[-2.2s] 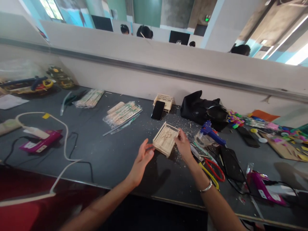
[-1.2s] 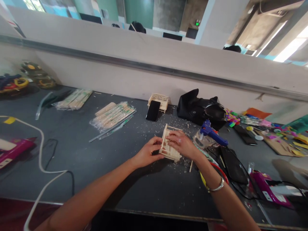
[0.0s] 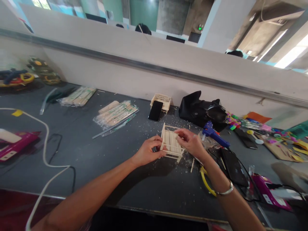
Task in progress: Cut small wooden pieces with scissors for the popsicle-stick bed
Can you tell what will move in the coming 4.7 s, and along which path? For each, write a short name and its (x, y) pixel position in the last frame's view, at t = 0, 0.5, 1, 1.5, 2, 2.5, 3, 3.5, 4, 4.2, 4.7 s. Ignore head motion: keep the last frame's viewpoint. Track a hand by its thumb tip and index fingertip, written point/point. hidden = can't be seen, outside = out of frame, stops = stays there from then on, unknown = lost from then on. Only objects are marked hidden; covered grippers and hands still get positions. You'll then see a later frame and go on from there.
popsicle-stick bed with plain rails: (172, 142) (172, 146) (172, 144) (171, 148) (172, 151) (172, 151) (172, 151) (173, 151) (174, 153) stops
single small wooden flower cutout: hidden hidden hidden (172, 140) (170, 143) (170, 144) (169, 144) stops
left hand: (167, 153)/(166, 152) (168, 141)/(165, 144) (169, 136)/(169, 141) (172, 142)/(171, 143) (172, 144)/(171, 145) (171, 144)/(167, 149) (170, 144)/(165, 150) (169, 143)/(165, 149) (171, 146)/(165, 152) (171, 145)/(164, 152) (166, 140)/(164, 151)
right hand: (176, 137)/(173, 135) (180, 169)/(175, 165) (195, 160)/(188, 157) (175, 135)/(172, 138) (173, 140)/(168, 143) (173, 142)/(169, 144) (173, 142)/(169, 146) (179, 140)/(176, 141) (170, 145)/(170, 148) stops

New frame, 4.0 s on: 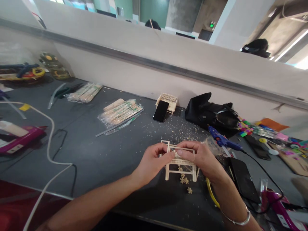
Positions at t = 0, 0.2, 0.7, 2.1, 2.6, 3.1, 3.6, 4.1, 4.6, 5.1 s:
short thin wooden stick: (198, 173) (198, 173) (198, 173) (198, 173) (198, 173) (198, 173) (198, 170) (184, 158) (180, 160) (178, 157)
left hand: (177, 153)/(170, 158) (177, 152)/(169, 158) (172, 145)/(168, 157) (177, 151)/(170, 156) (176, 149)/(169, 154) (175, 148)/(169, 154) (175, 151)/(169, 156) (176, 153)/(171, 157) (177, 155)/(171, 160) (178, 156)/(171, 161)
right hand: (176, 151)/(175, 154) (175, 152)/(175, 155) (174, 151)/(175, 154) (178, 148)/(175, 152) (181, 149)/(177, 147) (198, 148)/(192, 145) (197, 168)/(198, 176) (194, 163)/(192, 169) (185, 158)/(184, 167) (183, 158)/(183, 166)

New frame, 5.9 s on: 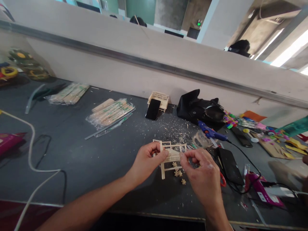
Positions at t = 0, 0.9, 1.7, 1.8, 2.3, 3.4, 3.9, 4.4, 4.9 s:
popsicle-stick bed with plain rails: (171, 158) (165, 137) (157, 149) stops
short thin wooden stick: (181, 152) (190, 156) (193, 167) (193, 172) (161, 166) (177, 208) (163, 193) (169, 204) (171, 185)
left hand: (169, 151)/(164, 157) (161, 132)/(158, 136) (155, 165)/(154, 168) (155, 166)/(153, 169) (158, 169)/(154, 170) (183, 215)/(182, 215) (167, 192)/(166, 198) (173, 205)/(170, 208) (154, 165)/(157, 162)
right hand: (186, 153)/(184, 161) (191, 151)/(191, 157) (195, 158)/(192, 160) (189, 161)/(189, 165) (160, 170)/(154, 170) (181, 206)/(177, 195) (190, 214)/(183, 206) (176, 209)/(172, 213) (173, 190)/(170, 194)

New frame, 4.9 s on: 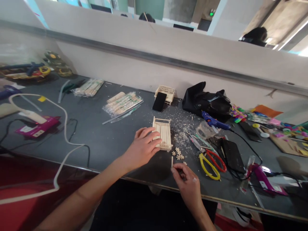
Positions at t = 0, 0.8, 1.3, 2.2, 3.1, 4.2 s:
short thin wooden stick: (172, 162) (169, 133) (163, 132) stops
left hand: (158, 146)/(161, 144) (166, 119)/(161, 129) (163, 120)/(159, 129) (166, 121)/(161, 128) (167, 123)/(164, 127) (168, 125)/(163, 129)
right hand: (174, 167)/(171, 170) (172, 141)/(169, 141) (167, 139)/(164, 140) (168, 139)/(163, 143) (168, 138)/(164, 143) (167, 135)/(166, 138)

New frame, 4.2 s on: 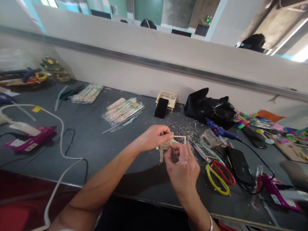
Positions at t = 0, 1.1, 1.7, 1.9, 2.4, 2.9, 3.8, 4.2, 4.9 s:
popsicle-stick bed with plain rails: (172, 147) (170, 137) (166, 137) stops
scissors with yellow and red handles: (215, 168) (215, 168) (215, 168) (215, 168) (215, 168) (211, 165) (218, 178) (212, 181) (204, 180)
short thin wooden stick: (171, 142) (174, 127) (181, 162) (183, 164) (182, 167) (193, 160) (196, 150) (197, 152) (199, 157)
left hand: (174, 136)/(169, 140) (167, 128)/(164, 133) (177, 163)/(182, 164) (180, 165)/(181, 169) (182, 171)/(179, 174) (185, 161)/(185, 166) (195, 154)/(192, 156) (196, 156)/(191, 157) (198, 160)/(191, 162)
right hand: (174, 147)/(172, 150) (180, 151)/(177, 154) (185, 166)/(182, 168) (186, 169)/(184, 172) (183, 172)/(183, 174) (211, 174)/(209, 163) (208, 182)/(204, 166) (199, 175)/(200, 167) (198, 174)/(193, 166)

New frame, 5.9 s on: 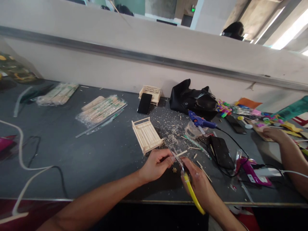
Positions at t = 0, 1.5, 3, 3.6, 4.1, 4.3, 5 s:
scissors with yellow and red handles: (185, 175) (182, 173) (185, 171) (185, 181) (192, 161) (191, 164) (191, 164)
short thin wooden stick: (181, 154) (180, 151) (180, 151) (179, 150) (174, 144) (174, 145) hidden
left hand: (178, 157)/(173, 166) (175, 155)/(170, 164) (177, 154)/(173, 164) (170, 155)/(171, 159) (168, 147)/(170, 151) (168, 148)/(169, 152) (168, 144)/(168, 149)
right hand: (184, 175)/(175, 164) (184, 176)/(175, 164) (185, 175)/(176, 157) (183, 196)/(176, 173) (189, 163)/(188, 152) (182, 153)/(176, 142) (182, 142)/(176, 142)

